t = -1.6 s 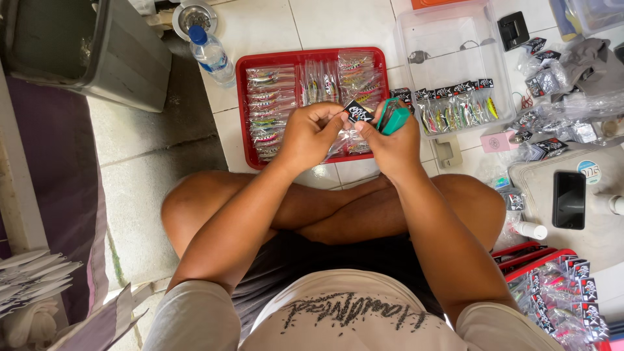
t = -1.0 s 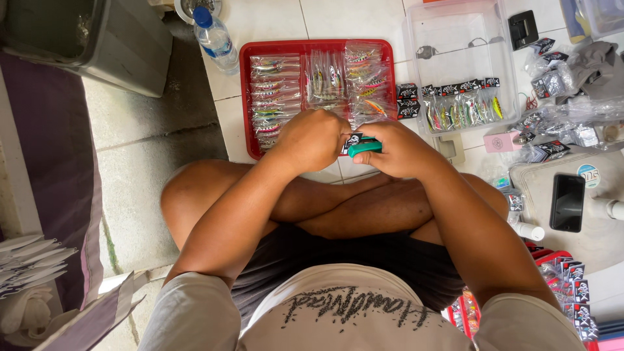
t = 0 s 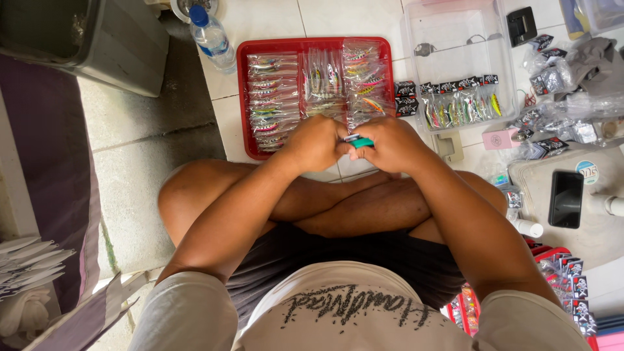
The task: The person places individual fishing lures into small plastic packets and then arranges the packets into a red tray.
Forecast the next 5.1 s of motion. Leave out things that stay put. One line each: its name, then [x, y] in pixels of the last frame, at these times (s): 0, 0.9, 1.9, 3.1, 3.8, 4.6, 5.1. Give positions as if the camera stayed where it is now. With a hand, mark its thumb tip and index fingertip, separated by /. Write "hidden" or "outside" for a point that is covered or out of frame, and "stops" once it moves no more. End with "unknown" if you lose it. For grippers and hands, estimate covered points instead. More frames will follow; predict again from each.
green stapler: [362, 142] [463, 79] [410, 85] [464, 73] [395, 106] [383, 94] [380, 108]
lure packet with black header card: [349, 138] [448, 63] hidden hidden [447, 103] stops
clear lure packet: [272, 61] [272, 61] [276, 59] [337, 71] [334, 151] [339, 133] [338, 129]
black header card: [405, 89] [405, 89] [404, 84] [418, 64] [357, 121] [345, 109] [342, 105]
left hand: [351, 150]/[342, 149] [246, 46]/[244, 40] [274, 96]/[280, 86] [333, 68]/[339, 53] [353, 137]/[367, 136] [339, 110]/[348, 114] [330, 106]/[339, 108]
right hand: [351, 159]/[356, 141] [456, 88]/[463, 81] [421, 87]/[415, 85] [422, 65]/[442, 72] [363, 116]/[380, 117] [352, 112]/[367, 99] [349, 119]/[369, 110]

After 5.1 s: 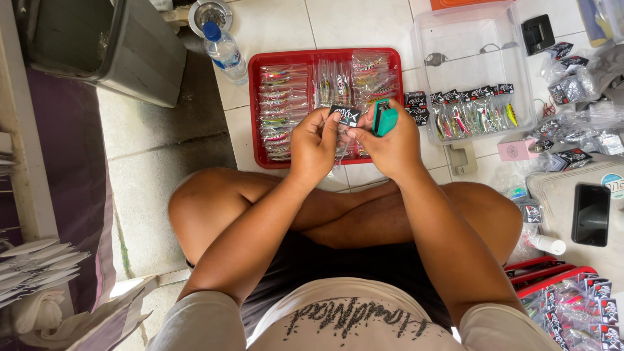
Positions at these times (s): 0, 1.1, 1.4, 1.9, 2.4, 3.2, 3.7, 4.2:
green stapler: [383, 118] [368, 140] [359, 146] [357, 147] [357, 155] [400, 107] [530, 95] [501, 87]
clear lure packet: [341, 139] [335, 147] [338, 151] [339, 151] [339, 155] [369, 107] [515, 99] [491, 108]
black header card: [344, 115] [343, 135] [345, 141] [346, 140] [343, 152] [355, 95] [513, 78] [487, 87]
left hand: [333, 116]/[342, 118] [333, 130]/[335, 136] [333, 142]/[335, 146] [333, 143]/[335, 148] [345, 165]/[342, 162] [333, 111]/[332, 95] [278, 85]/[279, 71] [258, 66]/[257, 56]
right hand: [352, 130]/[372, 120] [359, 157]/[361, 128] [349, 161]/[363, 144] [347, 162]/[366, 148] [348, 173]/[357, 156] [377, 120]/[384, 111] [527, 115]/[536, 101] [507, 100]/[506, 87]

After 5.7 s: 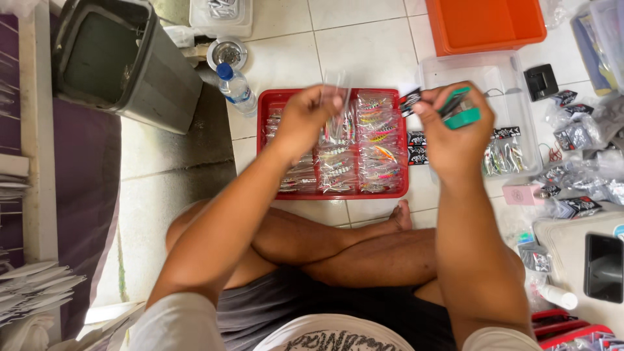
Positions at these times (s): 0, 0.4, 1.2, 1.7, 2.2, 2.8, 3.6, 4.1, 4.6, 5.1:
green stapler: [459, 110] [414, 143] [392, 146] [389, 142] [374, 147] [378, 145] [379, 145] [385, 143] [371, 147] [354, 173]
clear lure packet: [336, 105] [346, 165] [350, 165] [352, 168] [343, 166] [344, 165] [345, 164] [347, 166] [337, 164] [338, 178]
black header card: [411, 101] [374, 139] [362, 145] [360, 148] [346, 140] [347, 139] [346, 139] [352, 144] [346, 150] [344, 166]
left hand: [338, 102]/[344, 93] [351, 157]/[354, 150] [357, 158]/[361, 150] [360, 160]/[359, 146] [335, 137]/[342, 138] [336, 137]/[344, 137] [338, 139]/[343, 138] [345, 143]/[347, 144] [336, 148]/[336, 156] [330, 166]/[329, 172]
right hand: [417, 101]/[436, 109] [379, 138]/[394, 143] [373, 145]/[377, 145] [372, 150]/[378, 148] [345, 159]/[360, 153] [350, 155]/[364, 150] [351, 154]/[366, 150] [356, 148]/[370, 146] [361, 155]/[367, 145] [345, 186]/[357, 177]

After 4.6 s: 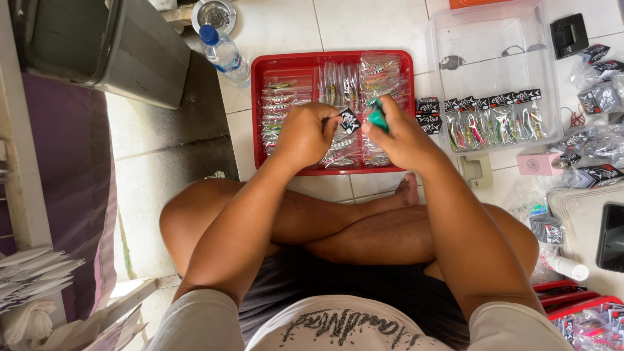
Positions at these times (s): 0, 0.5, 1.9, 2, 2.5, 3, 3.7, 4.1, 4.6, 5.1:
green stapler: [376, 116] [358, 146] [360, 148] [370, 144] [360, 122] [546, 57] [548, 106] [441, 96] [451, 82] [455, 82]
clear lure packet: [338, 137] [335, 151] [337, 153] [329, 149] [326, 113] [519, 51] [539, 112] [541, 118] stops
black header card: [348, 121] [342, 137] [345, 142] [338, 136] [321, 87] [508, 20] [537, 91] stops
black header card: [427, 105] [427, 105] [427, 105] [427, 105] [427, 105] [427, 105] [427, 105] [427, 105] [435, 85] [431, 80]
left hand: [337, 119]/[337, 128] [332, 139]/[331, 145] [338, 157]/[341, 156] [338, 147]/[340, 146] [327, 98]/[326, 90] [285, 78]/[293, 73] [271, 69]/[277, 63] [261, 67]/[266, 65] [284, 102]/[286, 90] [294, 102]/[297, 92]
right hand: [366, 126]/[372, 114] [348, 160]/[360, 150] [353, 168]/[357, 142] [358, 164]/[357, 130] [331, 128]/[348, 122] [521, 66]/[528, 63] [540, 114]/[554, 110] [442, 102]/[441, 96] [441, 90]/[447, 80] [435, 82]/[444, 86]

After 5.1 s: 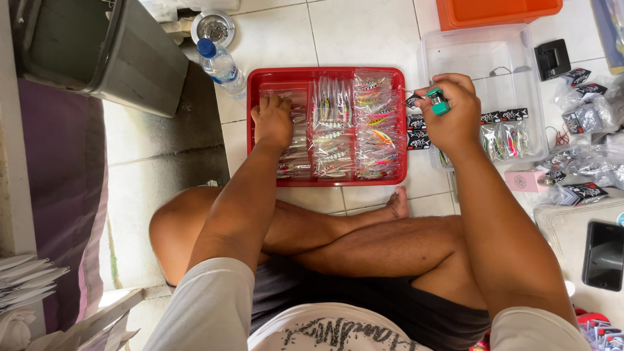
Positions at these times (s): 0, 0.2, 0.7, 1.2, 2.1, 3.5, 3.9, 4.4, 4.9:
green stapler: [438, 101] [444, 103] [444, 123] [428, 122] [390, 131] [391, 132] [388, 123] stops
clear packet with pink lure: [290, 98] [291, 98] [302, 90] [333, 155] [336, 165] [337, 165] [346, 155] [349, 147] [350, 146]
black header card: [414, 99] [412, 100] [401, 114] [386, 117] [359, 139] [359, 139] [363, 133] [357, 121] [354, 120]
left hand: [285, 115]/[289, 106] [285, 112]/[287, 114] [294, 79]/[298, 74] [354, 146]/[375, 138] [360, 159]/[365, 162] [361, 161]/[365, 162] [359, 140]/[358, 139] [352, 125]/[356, 114] [345, 121]/[350, 107]
right hand: [419, 101]/[427, 105] [416, 97]/[431, 108] [406, 118]/[423, 128] [391, 119]/[408, 122] [368, 138]/[378, 136] [368, 140]/[378, 138] [376, 138]/[381, 133] [367, 128]/[378, 122] [363, 127]/[374, 123]

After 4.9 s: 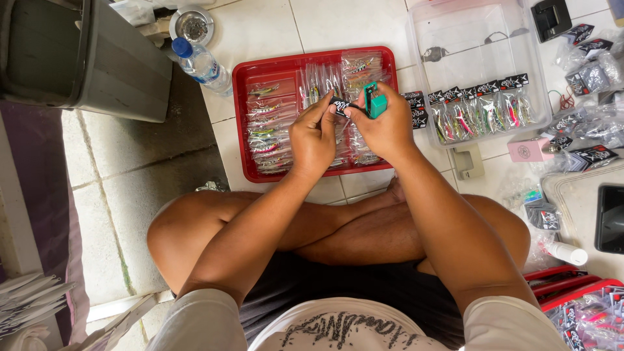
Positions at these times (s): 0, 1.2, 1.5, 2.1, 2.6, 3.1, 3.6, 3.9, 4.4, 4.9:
green stapler: [375, 100] [372, 103] [374, 100] [374, 101] [375, 98] [368, 100] [345, 140] [345, 138] [347, 141] [343, 145]
clear packet with pink lure: [339, 133] [341, 130] [342, 129] [342, 129] [337, 128] [325, 129] [325, 143] [328, 142] [330, 146] [329, 152]
black header card: [340, 105] [345, 102] [346, 100] [347, 101] [344, 102] [335, 110] [332, 131] [335, 131] [339, 134] [332, 141]
left hand: [332, 107]/[334, 92] [343, 112]/[340, 88] [339, 109]/[336, 87] [339, 108]/[338, 86] [339, 106]/[338, 97] [323, 109]/[329, 113] [321, 129]/[325, 136] [325, 130]/[327, 137] [328, 135]/[330, 143] [327, 154]/[326, 148]
right hand: [351, 112]/[361, 107] [350, 108]/[350, 92] [353, 107]/[352, 91] [353, 107]/[352, 91] [351, 107]/[352, 92] [350, 111]/[352, 109] [336, 151]/[343, 139] [334, 152]/[349, 142] [332, 159]/[354, 148] [331, 160]/[345, 150]

